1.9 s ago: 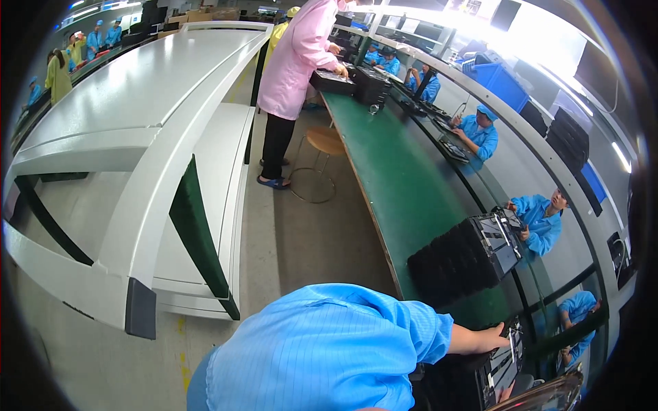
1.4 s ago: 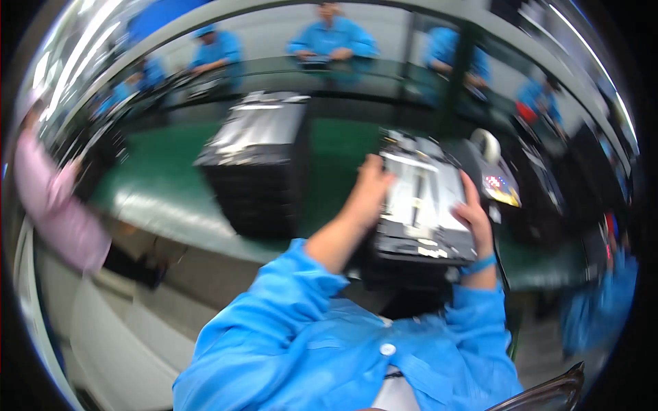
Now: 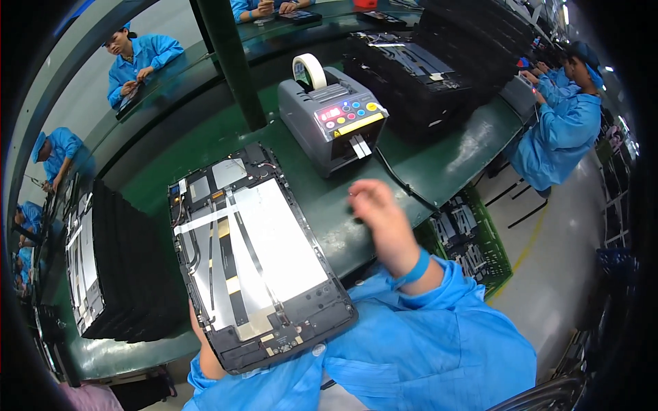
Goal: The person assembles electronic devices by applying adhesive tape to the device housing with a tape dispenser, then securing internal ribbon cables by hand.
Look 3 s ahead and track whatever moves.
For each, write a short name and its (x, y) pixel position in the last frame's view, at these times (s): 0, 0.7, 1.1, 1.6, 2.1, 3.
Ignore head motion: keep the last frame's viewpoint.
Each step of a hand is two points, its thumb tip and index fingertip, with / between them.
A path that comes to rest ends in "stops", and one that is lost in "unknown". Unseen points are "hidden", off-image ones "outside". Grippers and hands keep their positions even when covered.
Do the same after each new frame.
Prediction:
short translucent tape strip: hidden hidden (230, 317) (145, 186) (180, 177) (190, 211)
short translucent tape strip: hidden hidden (241, 279) (159, 167) (175, 154) (177, 176)
left hand: (179, 293)/(202, 270) (262, 362)/(219, 317) (233, 331)/(209, 320) (186, 234)/(174, 218) (195, 239)/(183, 218) (196, 236)/(196, 208)
right hand: (356, 197)/(352, 185) (289, 332)/(285, 305) (238, 305)/(215, 287) (186, 196)/(160, 181) (202, 195)/(189, 176) (185, 202)/(191, 196)

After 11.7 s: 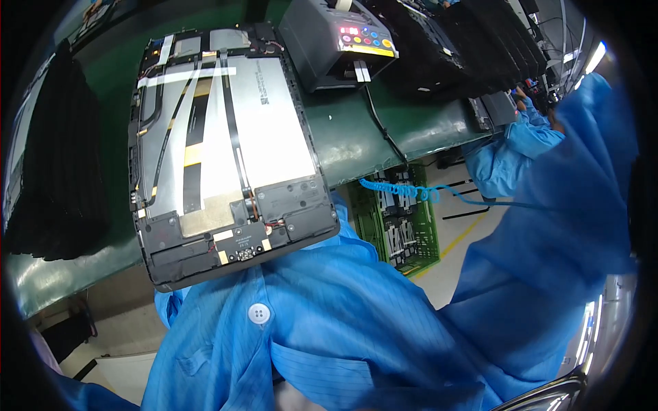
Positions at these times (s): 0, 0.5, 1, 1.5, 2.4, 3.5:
short translucent tape strip: hidden hidden hidden (591, 209) (377, 108) (320, 55)

